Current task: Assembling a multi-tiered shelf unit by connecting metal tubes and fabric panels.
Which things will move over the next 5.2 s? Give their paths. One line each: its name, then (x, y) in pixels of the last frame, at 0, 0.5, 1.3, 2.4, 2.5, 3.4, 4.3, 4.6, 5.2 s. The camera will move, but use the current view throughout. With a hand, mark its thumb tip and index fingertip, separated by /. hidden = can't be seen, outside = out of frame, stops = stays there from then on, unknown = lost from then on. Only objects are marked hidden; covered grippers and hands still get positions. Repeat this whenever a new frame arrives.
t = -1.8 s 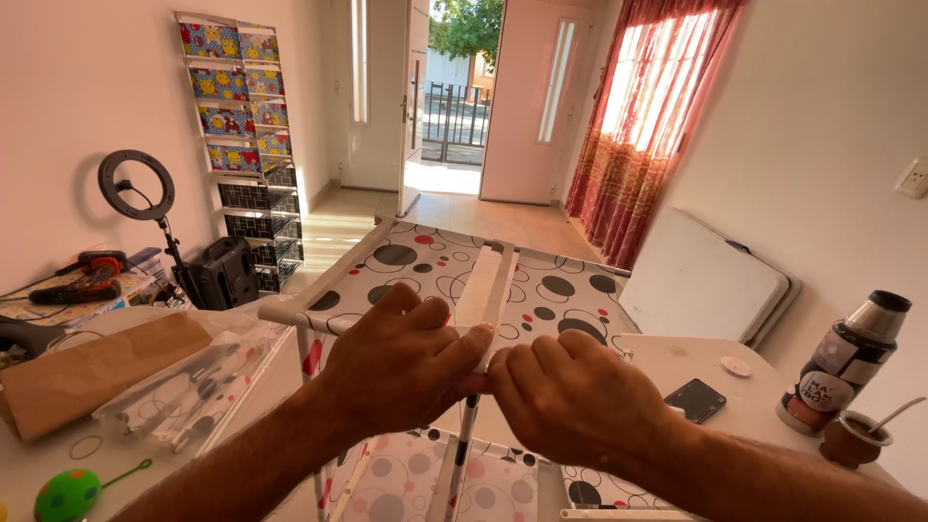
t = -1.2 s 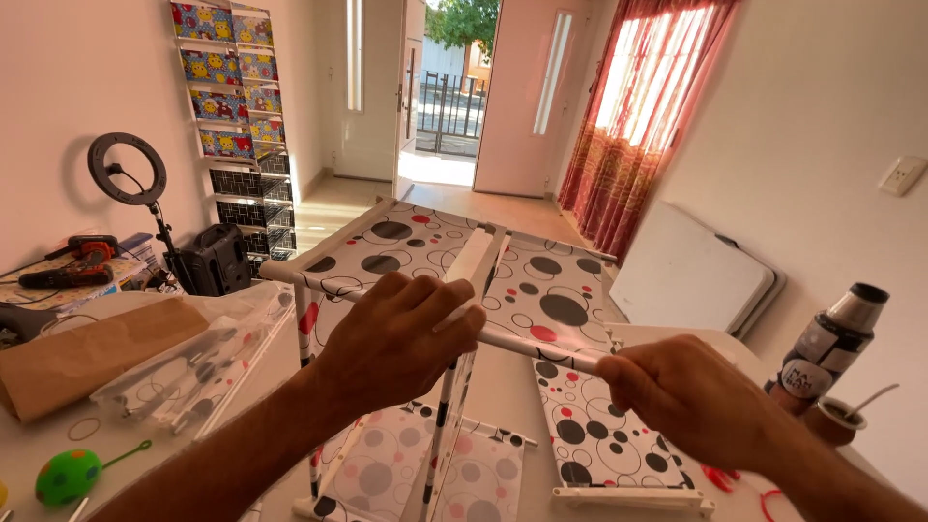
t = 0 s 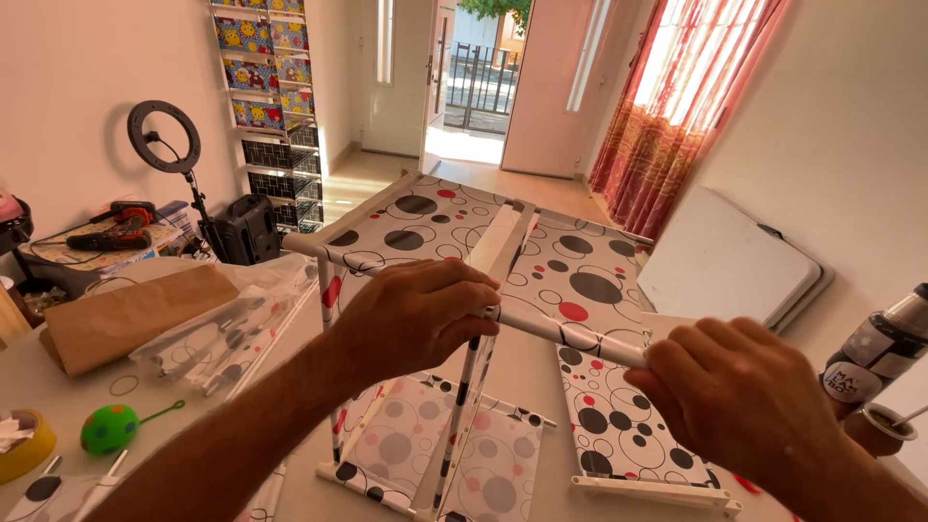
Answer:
polka-dot shelf frame assembly: (413, 319) (399, 321) (404, 310) (405, 314) (404, 314) (449, 309) (478, 308) stops
small polka-dot fabric panel: (580, 283) (562, 256) (564, 251) (569, 255) (568, 255) (552, 292) (532, 288) (538, 287) (542, 290)
left hand: (496, 325)/(491, 306) (500, 315)/(507, 287) (505, 323)/(494, 307) (507, 316)/(500, 300) (508, 316)/(499, 300) (448, 283)/(450, 267) (447, 338)/(447, 308) (450, 339)/(438, 295) (475, 360)/(454, 299)
right hand: (629, 379)/(657, 379) (503, 325)/(507, 297) (516, 329)/(525, 319) (509, 328)/(522, 312) (507, 320)/(522, 314) (629, 306)/(628, 299) (649, 314)/(644, 291) (659, 311)/(653, 290) (655, 311)/(647, 277)

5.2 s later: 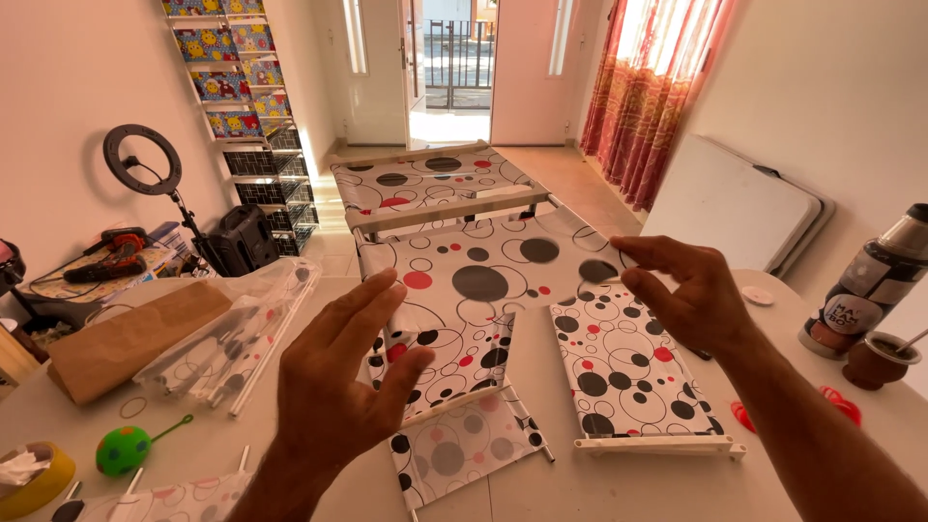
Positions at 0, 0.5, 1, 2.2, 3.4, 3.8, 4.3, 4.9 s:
polka-dot shelf frame assembly: (435, 297) (435, 297) (424, 307) (430, 286) (430, 286) (434, 314) (443, 330) (442, 327)
small polka-dot fabric panel: (490, 271) (490, 271) (488, 276) outside outside stops
short metal tube: hidden hidden hidden (405, 273) (405, 273) (527, 292) (634, 318) (637, 309)
left hand: (429, 348)/(401, 289) (381, 313)/(402, 297) (372, 274)/(384, 219) outside/(454, 515) (371, 272)/(365, 220) (496, 290)/(473, 249) (528, 283)/(533, 271) (517, 268)/(536, 259)
right hand: (623, 273)/(614, 238) (565, 305)/(576, 274) (513, 292)/(520, 310) unknown

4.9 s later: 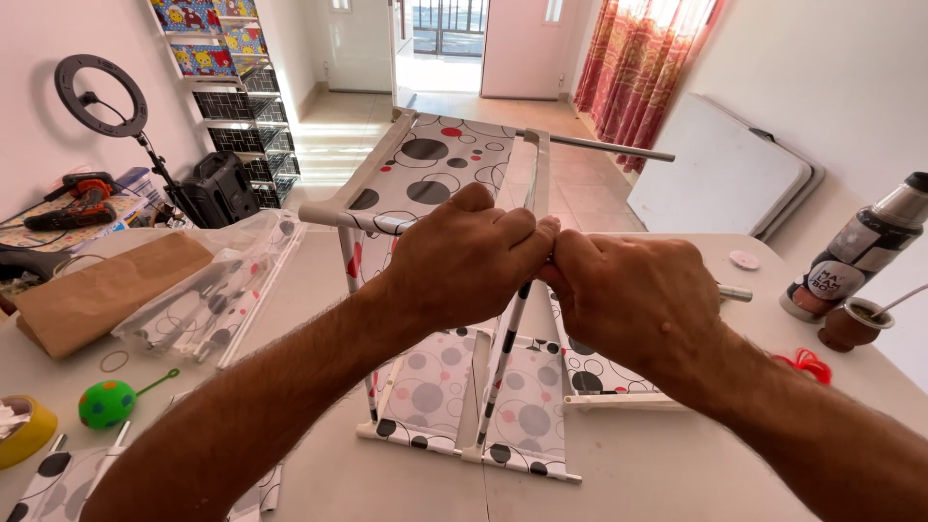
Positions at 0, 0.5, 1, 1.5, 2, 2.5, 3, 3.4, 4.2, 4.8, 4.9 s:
polka-dot shelf frame assembly: (442, 290) (435, 287) (431, 282) (434, 280) (427, 284) (431, 275) (427, 276) (433, 278) (435, 275) (415, 278) (407, 267)
short metal tube: (645, 276) (639, 263) (623, 259) (633, 264) (628, 259) (622, 271) (619, 267) (632, 267) (636, 269) (684, 310) (589, 343)
left hand: (528, 231)/(549, 223) (552, 261)/(545, 218) (548, 257)/(539, 216) (553, 263)/(520, 247) (541, 258)/(526, 235) (541, 262)/(537, 239) (529, 239)/(510, 251) (557, 267)/(526, 247) (549, 270)/(538, 240) (507, 263)/(495, 216) (520, 298)/(512, 254)
right hand: (537, 260)/(570, 258) (580, 250)/(622, 298) (567, 256)/(610, 263) (564, 260)/(621, 296) (579, 258)/(600, 256) (540, 254)/(575, 294) (548, 266)/(587, 268) (560, 265)/(594, 304) (571, 253)/(601, 301) (633, 313)/(621, 308) (599, 361)/(586, 335)

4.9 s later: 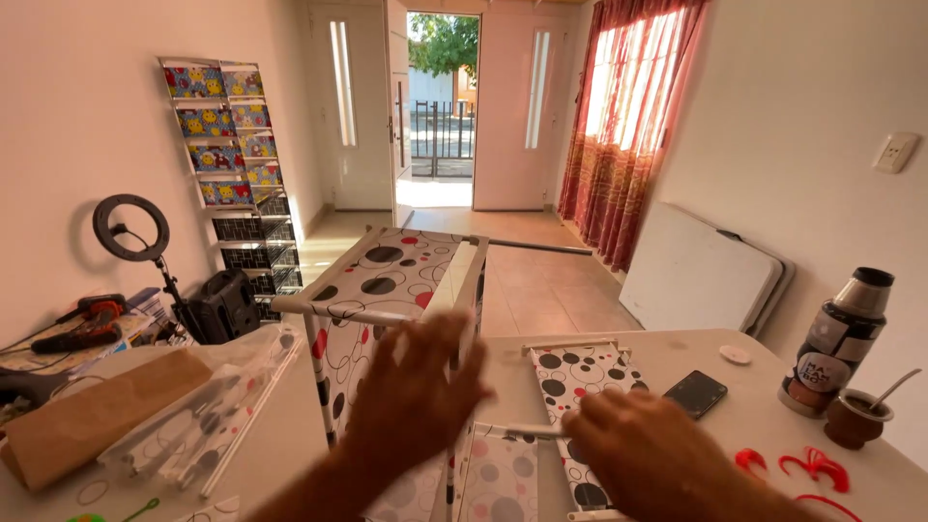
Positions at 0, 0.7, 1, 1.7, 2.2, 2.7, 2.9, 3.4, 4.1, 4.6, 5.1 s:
polka-dot shelf frame assembly: (392, 362) (392, 362) (392, 362) (397, 393) (403, 390) (407, 388) (407, 390) (398, 369) stops
short metal tube: (566, 434) hidden hidden hidden hidden hidden hidden outside outside outside (234, 481)
short metal tube: (539, 246) (539, 246) (539, 246) (544, 266) (557, 272) (559, 279) (576, 282) (558, 427) outside outside (245, 467)
right hand: (581, 454)/(566, 428) (564, 361)/(566, 340) (555, 301)/(557, 293) (500, 255)/(509, 285) (514, 274)/(532, 281) (526, 264)/(540, 294) (545, 280)/(562, 286) (555, 455)/(569, 443) outside outside outside

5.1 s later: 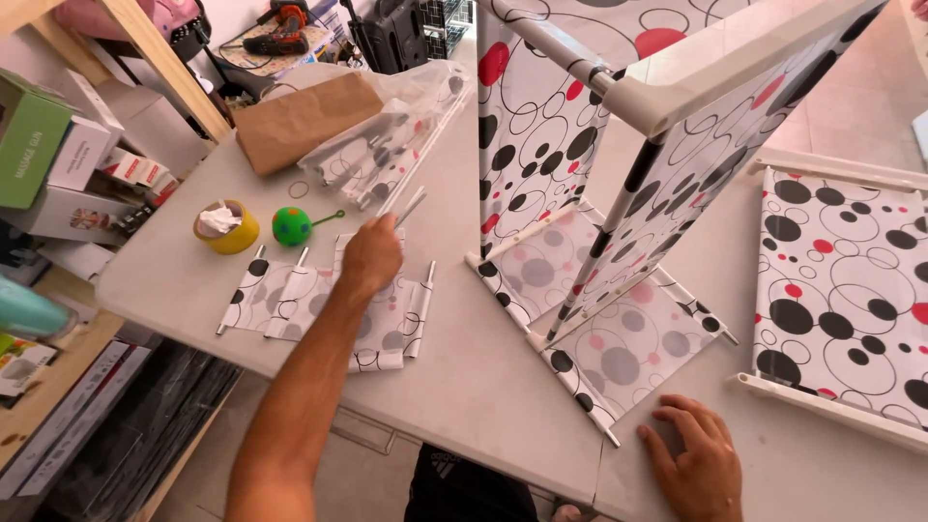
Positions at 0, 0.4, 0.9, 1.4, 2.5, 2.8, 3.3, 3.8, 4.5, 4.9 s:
polka-dot shelf frame assembly: (609, 167) (609, 167) (609, 167) (604, 164) (618, 165) (634, 169) (639, 175) stops
small polka-dot fabric panel: (632, 345) (632, 345) (632, 345) (632, 345) (685, 444) (703, 490) outside (576, 461) (374, 326) (401, 336)
short metal tube: (394, 222) (420, 193) stops
short metal tube: (402, 219) (428, 193) (479, 237) (479, 237) (479, 237) (479, 237) (479, 237) (479, 237) (479, 237) (450, 204)
left hand: (383, 241)/(390, 240) (423, 206)/(419, 196) (513, 321)/(518, 299) (555, 299)/(544, 311) (558, 290)/(566, 275) (553, 286)/(552, 291) (553, 288)/(536, 303) (523, 414)/(512, 355) (444, 300)/(445, 281) (442, 219)/(444, 213)
right hand: (645, 427)/(657, 415) (649, 424)/(657, 416) (645, 426)/(655, 414) (665, 392)/(662, 389) (705, 476)/(691, 470) outside/(706, 516) outside outside (527, 405)/(547, 392) (535, 401)/(549, 396)

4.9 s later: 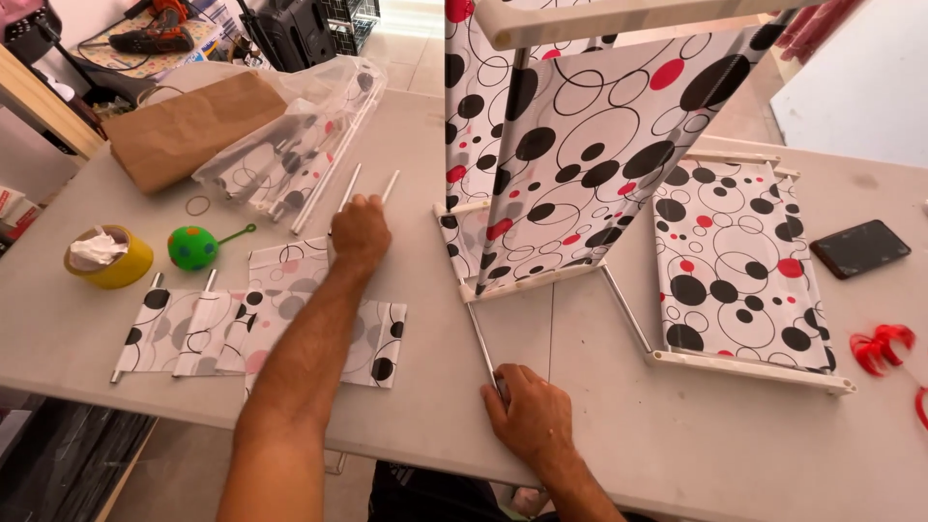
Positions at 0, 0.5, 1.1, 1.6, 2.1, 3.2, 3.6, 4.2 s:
polka-dot shelf frame assembly: (573, 152) (573, 152) (561, 177) (517, 154) (514, 127) (547, 206) (555, 202) (554, 203)
short metal tube: (381, 203) (344, 188) (343, 205) stops
left hand: (374, 219)/(376, 213) (333, 216)/(334, 206) (407, 220)/(409, 191) (437, 210)/(424, 194) (406, 144)/(401, 140) (507, 156)/(494, 128) (604, 294)/(587, 284) (618, 297)/(599, 281)
right hand: (488, 390)/(502, 383) (483, 387)/(498, 382) (490, 389)/(502, 392) (556, 385)/(560, 380) (632, 371)/(627, 359) (694, 333)/(690, 330) (654, 325)/(662, 328) (632, 293)/(630, 323)

